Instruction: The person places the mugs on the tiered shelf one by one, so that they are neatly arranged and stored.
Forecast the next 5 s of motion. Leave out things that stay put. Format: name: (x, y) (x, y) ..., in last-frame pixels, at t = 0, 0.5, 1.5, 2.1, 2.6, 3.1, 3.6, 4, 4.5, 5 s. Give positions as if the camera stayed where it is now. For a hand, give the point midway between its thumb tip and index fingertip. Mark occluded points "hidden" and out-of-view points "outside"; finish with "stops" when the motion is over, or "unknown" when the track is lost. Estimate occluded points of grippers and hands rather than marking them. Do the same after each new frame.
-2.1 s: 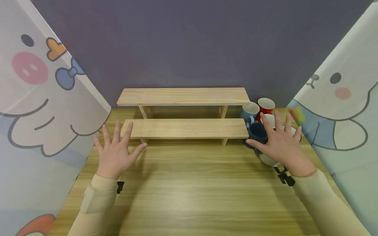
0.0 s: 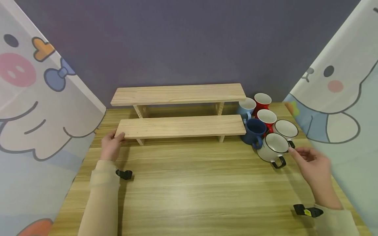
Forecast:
white mug with black rim and handle: (273, 147) (273, 147) (277, 146) (277, 130) (250, 116) (219, 107) (188, 101) (163, 95) (139, 87) (136, 83)
right hand: (297, 153) (281, 161) (288, 163) (290, 147) (260, 131) (227, 119) (192, 111) (162, 104) (131, 94) (122, 89)

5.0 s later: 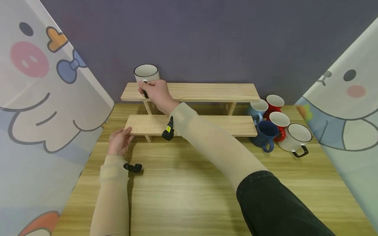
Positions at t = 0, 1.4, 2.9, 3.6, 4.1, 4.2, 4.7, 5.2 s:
right hand: (135, 84) (162, 85) (269, 122) (279, 142) (273, 145) stops

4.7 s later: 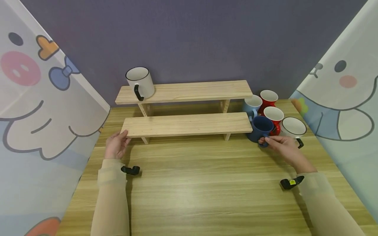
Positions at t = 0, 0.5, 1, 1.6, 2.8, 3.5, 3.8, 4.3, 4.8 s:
dark blue mug: (260, 129) (260, 129) (267, 127) (269, 115) (204, 84) (180, 78) (178, 80) stops
right hand: (267, 140) (268, 141) (276, 139) (278, 130) (205, 92) (175, 83) (173, 85) (172, 85) (176, 85)

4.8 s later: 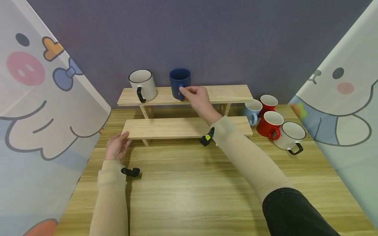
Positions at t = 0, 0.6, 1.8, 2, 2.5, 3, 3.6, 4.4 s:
right hand: (179, 88) (203, 91) (284, 114) (297, 122) (312, 139) (304, 147) (300, 148) (303, 149)

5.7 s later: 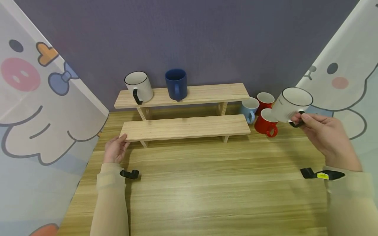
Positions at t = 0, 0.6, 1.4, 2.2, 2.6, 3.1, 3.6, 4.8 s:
white mug with black rim and handle: (292, 106) (257, 89) (221, 80) (217, 81) stops
right hand: (304, 116) (264, 96) (221, 82) (216, 85) (219, 86) (238, 91) (264, 100) (281, 129)

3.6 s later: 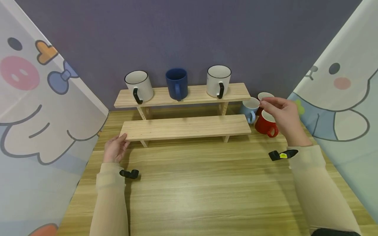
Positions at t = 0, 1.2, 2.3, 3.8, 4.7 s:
red mug with white inside: (266, 123) (266, 123) (269, 122) (265, 116) (215, 121)
right hand: (265, 100) (282, 130) (275, 130) (271, 125) (226, 130)

